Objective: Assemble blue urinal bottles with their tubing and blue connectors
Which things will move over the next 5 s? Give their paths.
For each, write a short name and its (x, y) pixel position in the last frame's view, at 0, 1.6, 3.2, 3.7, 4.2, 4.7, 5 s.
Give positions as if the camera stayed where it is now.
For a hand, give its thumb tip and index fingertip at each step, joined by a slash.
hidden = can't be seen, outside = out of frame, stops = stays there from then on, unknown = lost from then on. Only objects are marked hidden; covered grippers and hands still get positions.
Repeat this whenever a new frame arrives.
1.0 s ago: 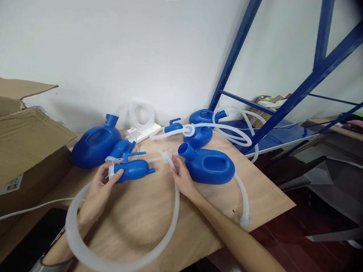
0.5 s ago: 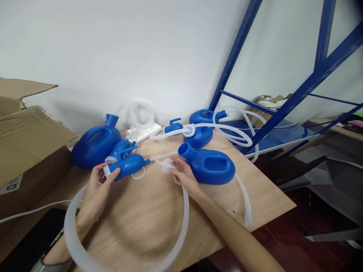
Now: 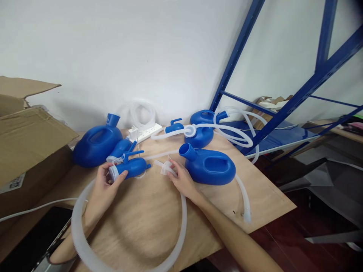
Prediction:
blue handled urinal cup with white lid: (130, 168) (135, 173) hidden (130, 177) (134, 178) stops
translucent corrugated hose with cap: (77, 223) (65, 197) (67, 188) (66, 189) (71, 186) stops
right hand: (168, 173)/(167, 159) (191, 157)/(176, 153) (152, 181)/(157, 174) (164, 175)/(157, 166) (159, 166)/(155, 158) (161, 168)/(157, 161) (166, 165)/(161, 160)

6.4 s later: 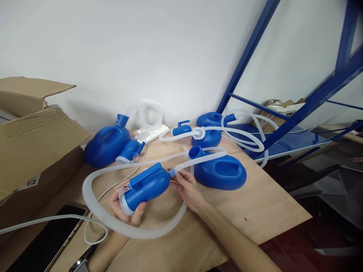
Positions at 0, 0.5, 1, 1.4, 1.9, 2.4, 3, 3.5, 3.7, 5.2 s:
right hand: (176, 172)/(169, 170) (177, 171)/(170, 165) (175, 175)/(173, 173) (175, 177)/(177, 175) (176, 175)/(177, 172) (177, 172)/(169, 178) (175, 174)/(169, 182) (173, 178)/(171, 188) (172, 178)/(170, 189) (173, 174)/(169, 181)

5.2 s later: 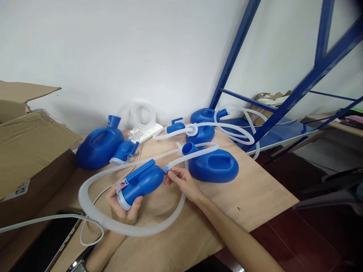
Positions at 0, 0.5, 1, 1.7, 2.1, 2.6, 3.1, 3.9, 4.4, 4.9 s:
blue handled urinal cup with white lid: hidden (163, 183) (158, 220) stops
translucent corrugated hose with cap: (83, 195) (78, 198) (70, 231) (70, 231) (70, 231) (70, 231) (70, 231) (58, 239) (69, 238) (66, 228)
large blue urinal bottle: (214, 165) (214, 165) (214, 165) (197, 166) (190, 167) (188, 166) (188, 166) (188, 166) (189, 164) (197, 162)
white plastic ring: hidden (141, 174) (144, 171) (162, 148) (165, 152) (161, 151) (161, 153) (172, 150) stops
right hand: (167, 171)/(163, 178) (187, 166)/(173, 165) (217, 207)/(212, 211) (194, 163)/(194, 150) (184, 165)/(183, 150) (180, 165)/(183, 155) (179, 165)/(183, 156) (181, 164)/(180, 151) (182, 161)/(183, 151) (192, 157)/(190, 148)

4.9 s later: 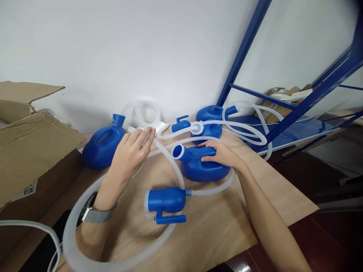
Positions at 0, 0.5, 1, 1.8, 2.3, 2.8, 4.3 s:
translucent corrugated hose with cap: (69, 234) (75, 230) (62, 239) (79, 222) (79, 226) (79, 235) (83, 223)
left hand: (148, 143)/(158, 130) (142, 141)/(136, 135) (166, 145)/(162, 133) (179, 160)/(176, 151) (180, 167)/(174, 157) (184, 165)/(178, 146) (184, 164)/(180, 144)
right hand: (199, 159)/(197, 148) (198, 158)/(197, 147) (199, 158)/(197, 147) (199, 161)/(196, 149) (198, 162)/(195, 150) (198, 161)/(196, 149) (194, 138)/(190, 149)

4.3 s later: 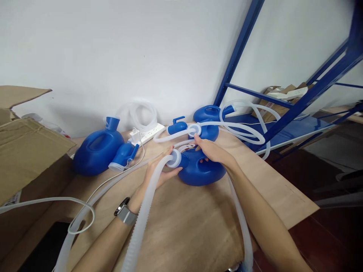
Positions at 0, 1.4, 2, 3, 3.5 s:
left hand: (181, 168)/(176, 147) (181, 150)/(164, 141) (181, 168)/(184, 144) (180, 152)/(183, 152) (181, 152)/(183, 151)
right hand: (191, 140)/(187, 151) (187, 148)/(183, 151) (183, 153)/(181, 151) (185, 155)/(179, 151) (183, 156)/(178, 151)

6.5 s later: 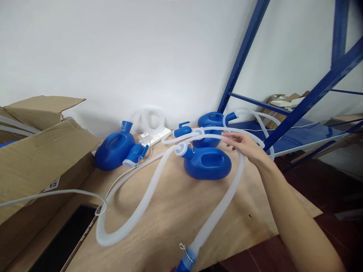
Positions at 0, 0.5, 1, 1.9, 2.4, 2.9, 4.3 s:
blue handled urinal cup with white lid: hidden hidden (142, 226) (149, 202) (166, 164) (86, 210) (139, 179)
translucent corrugated hose with cap: (105, 208) (120, 197) (111, 197) (111, 198) (126, 194) (153, 155) (200, 198)
large blue urinal bottle: (208, 163) (208, 163) (208, 163) (208, 163) (208, 163) (208, 163) (237, 161)
right hand: (221, 139)/(220, 137) (219, 129)/(212, 116) (188, 165)/(174, 154) (155, 220)/(155, 185) (162, 190)/(160, 161) (114, 235)/(111, 179) (240, 147)/(239, 142)

